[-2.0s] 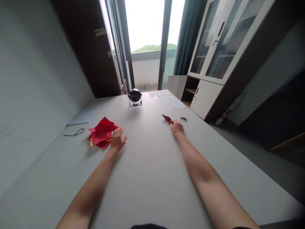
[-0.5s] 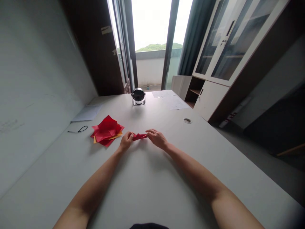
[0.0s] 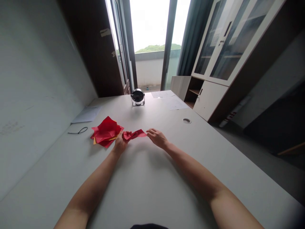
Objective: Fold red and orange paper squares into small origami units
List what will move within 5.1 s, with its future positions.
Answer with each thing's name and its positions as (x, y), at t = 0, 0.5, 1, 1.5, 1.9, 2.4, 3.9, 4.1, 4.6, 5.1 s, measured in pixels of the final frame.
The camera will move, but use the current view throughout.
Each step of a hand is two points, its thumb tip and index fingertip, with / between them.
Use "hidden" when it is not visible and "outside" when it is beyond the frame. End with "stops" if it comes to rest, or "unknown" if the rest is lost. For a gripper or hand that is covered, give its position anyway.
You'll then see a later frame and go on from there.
red origami paper square: (134, 135) (136, 139) (141, 140) (140, 137) (139, 136) (139, 135) (144, 131) stops
left hand: (124, 131)/(125, 133) (131, 132)/(132, 136) (140, 138)/(138, 139) (137, 135)/(139, 136) (134, 133)/(136, 136) (132, 132)/(135, 132) (132, 133)/(130, 135) (136, 136)/(134, 137) (134, 135)/(133, 136) (131, 133)/(131, 132)
right hand: (148, 136)/(146, 137) (141, 137)/(141, 141) (143, 137)/(144, 138) (145, 133)/(146, 135) (148, 130)/(149, 132) (147, 133)/(148, 132) (154, 127)/(153, 126) (154, 127)/(153, 126) (155, 127)/(154, 126) (157, 126)/(156, 125)

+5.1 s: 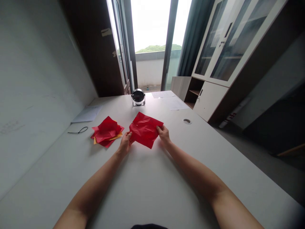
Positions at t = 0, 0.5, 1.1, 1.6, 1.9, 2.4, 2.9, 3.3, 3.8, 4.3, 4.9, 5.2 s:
red origami paper square: (145, 130) (142, 129) (135, 126) (105, 129) (108, 129) (105, 130) stops
left hand: (132, 133)/(132, 132) (127, 131)/(125, 131) (123, 128)/(124, 128) (95, 132)/(90, 131) (110, 132)/(105, 126) (118, 134)/(116, 129) (135, 144)/(137, 137) stops
right hand: (158, 126)/(156, 125) (157, 127)/(155, 126) (154, 128)/(154, 130) (153, 128)/(153, 131) (153, 129)/(153, 131) (150, 132)/(150, 134) (147, 136)/(147, 138) (146, 138)/(146, 140) (148, 138)/(148, 140) (148, 139)/(147, 140) (149, 141)/(148, 141) (149, 141)/(148, 141)

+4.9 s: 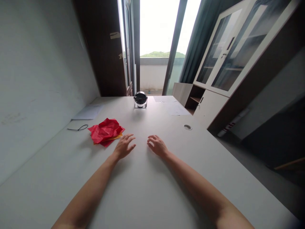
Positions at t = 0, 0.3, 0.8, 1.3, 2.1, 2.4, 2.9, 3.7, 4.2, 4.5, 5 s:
red origami paper square: (106, 130) (106, 130) (106, 130) (106, 130) (106, 130) (106, 130) (106, 130) (106, 130) (106, 130) (106, 129) (129, 126)
left hand: (135, 144)/(136, 139) (135, 144)/(136, 139) (135, 145)/(136, 140) (134, 146)/(136, 140) (137, 151)/(137, 140) unknown
right hand: (148, 143)/(147, 143) (149, 143)/(148, 144) (149, 144)/(148, 143) (149, 145)/(148, 143) (145, 152)/(144, 141) (145, 154)/(144, 141) unknown

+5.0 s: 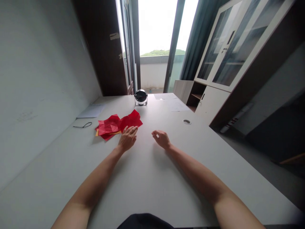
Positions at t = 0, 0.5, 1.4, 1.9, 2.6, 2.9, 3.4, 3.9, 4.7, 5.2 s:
red origami paper square: (130, 122) (145, 130) (143, 134) (144, 132) (142, 135) (144, 134) (144, 133) (149, 132) (148, 133) (148, 134)
left hand: (136, 136)/(139, 129) (142, 133)/(144, 133) (137, 135)/(136, 130) (135, 128)/(134, 128) (140, 137)/(139, 131) (137, 134)/(135, 127) (137, 132)/(137, 123) (145, 141)/(145, 133) (142, 136)/(143, 135) (144, 140)/(145, 139)
right hand: (154, 133)/(153, 136) (152, 131)/(150, 130) (150, 135)/(148, 132) (153, 128)/(153, 127) (146, 139)/(144, 133) (151, 132)/(150, 127) (145, 139)/(141, 136) (149, 134)/(146, 130) (152, 132)/(152, 128) (150, 135)/(149, 128)

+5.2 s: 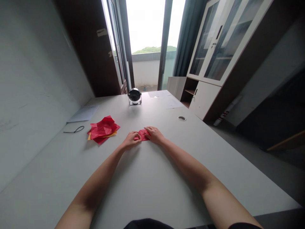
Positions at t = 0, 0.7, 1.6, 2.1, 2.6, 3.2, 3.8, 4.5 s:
red origami paper square: (143, 135) (142, 136) (137, 138) (137, 138) (137, 138) (137, 136) (138, 130) (141, 133)
left hand: (140, 140)/(140, 140) (138, 139)/(141, 132) (137, 134)/(135, 129) (136, 132)/(137, 130) (135, 131)/(136, 134) (131, 129)/(131, 131) (132, 128)/(132, 132) (134, 130)/(135, 132)
right hand: (146, 135)/(144, 128) (144, 137)/(143, 128) (141, 136)/(140, 128) (143, 134)/(143, 137) (143, 133)/(145, 137) (149, 125)/(149, 129) (144, 129)/(143, 130) (141, 132)/(140, 129)

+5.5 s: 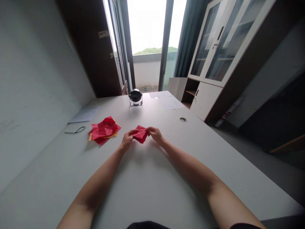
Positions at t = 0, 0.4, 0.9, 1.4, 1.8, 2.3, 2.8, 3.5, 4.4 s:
red origami paper square: (141, 134) (141, 136) (143, 138) (141, 136) (141, 139) stops
left hand: (136, 136)/(138, 131) (137, 137)/(139, 138) (141, 141)/(141, 134) (142, 142)/(141, 134) (137, 137)/(139, 137) (137, 139)/(136, 138) (138, 140)/(143, 136) (139, 140)/(142, 134) (137, 144)/(141, 138)
right hand: (149, 132)/(145, 132) (147, 133)/(146, 135) (147, 137)/(142, 133) (147, 137)/(144, 137) (145, 135)/(146, 138) (145, 136)/(146, 134) (143, 138)/(145, 135) (149, 131)/(150, 132) (147, 133)/(149, 134)

